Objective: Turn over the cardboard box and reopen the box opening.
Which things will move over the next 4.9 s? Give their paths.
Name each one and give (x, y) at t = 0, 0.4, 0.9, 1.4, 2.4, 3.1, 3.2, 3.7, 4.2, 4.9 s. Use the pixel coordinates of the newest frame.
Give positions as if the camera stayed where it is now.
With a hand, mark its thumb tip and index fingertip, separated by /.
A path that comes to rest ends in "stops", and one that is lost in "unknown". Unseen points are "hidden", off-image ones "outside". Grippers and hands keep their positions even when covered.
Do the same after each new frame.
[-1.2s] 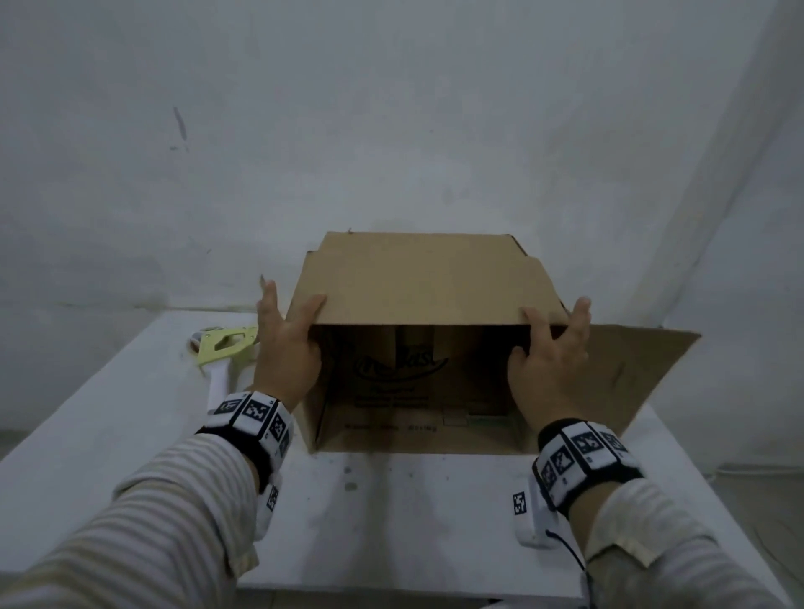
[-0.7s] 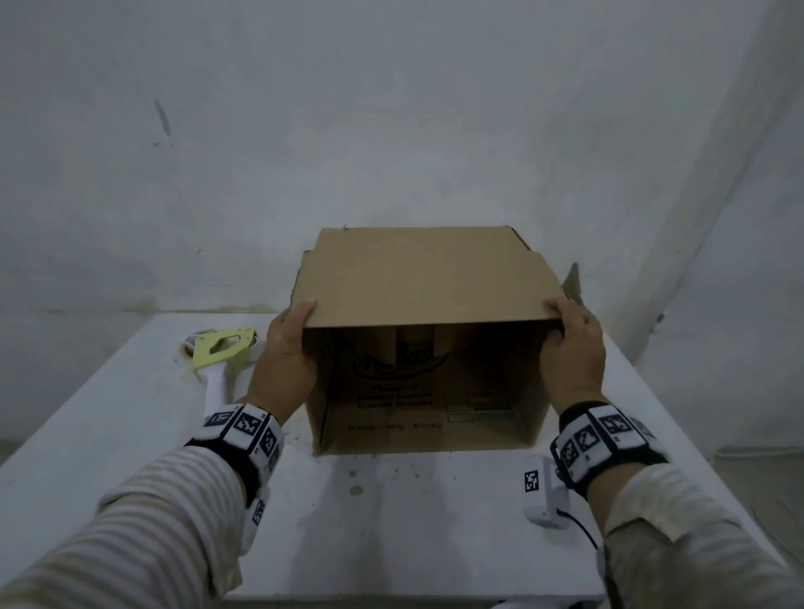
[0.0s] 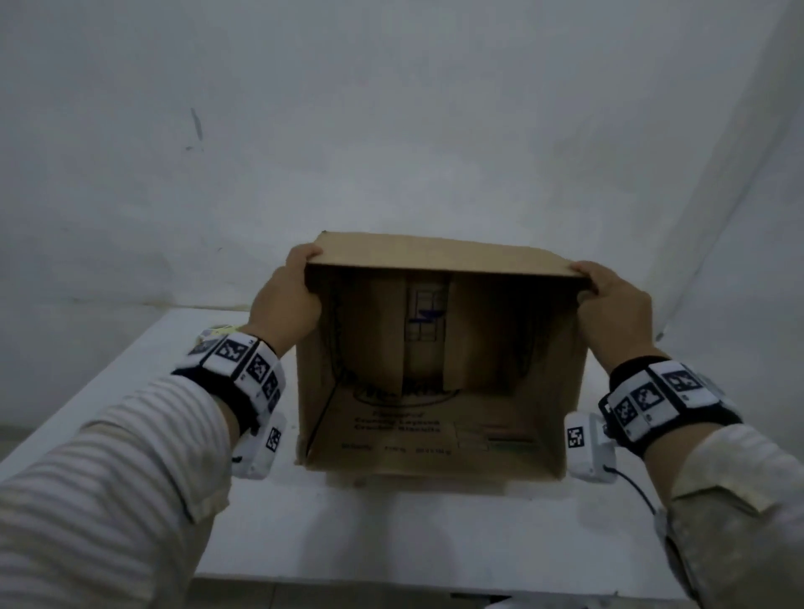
brown cardboard box: (440, 357) (437, 367) (435, 387) (440, 380) (472, 377) (506, 353) (506, 351) (511, 337) (507, 320) (502, 313)
left hand: (305, 293)/(315, 249) (312, 242)/(315, 211) (311, 319)/(313, 284) (314, 329)/(301, 287) (372, 367)/(353, 353) (422, 332)/(378, 303) (426, 329)/(382, 302) (433, 315)/(392, 294) (433, 301)/(398, 285) (430, 296)/(396, 278)
right hand: (592, 297)/(571, 267) (586, 273)/(579, 232) (564, 340)/(560, 298) (579, 369)/(562, 328) (572, 382)/(592, 373) (591, 354)/(622, 338) (590, 349)/(622, 335) (588, 332)/(617, 321) (579, 317)/(605, 307) (573, 315)/(601, 293)

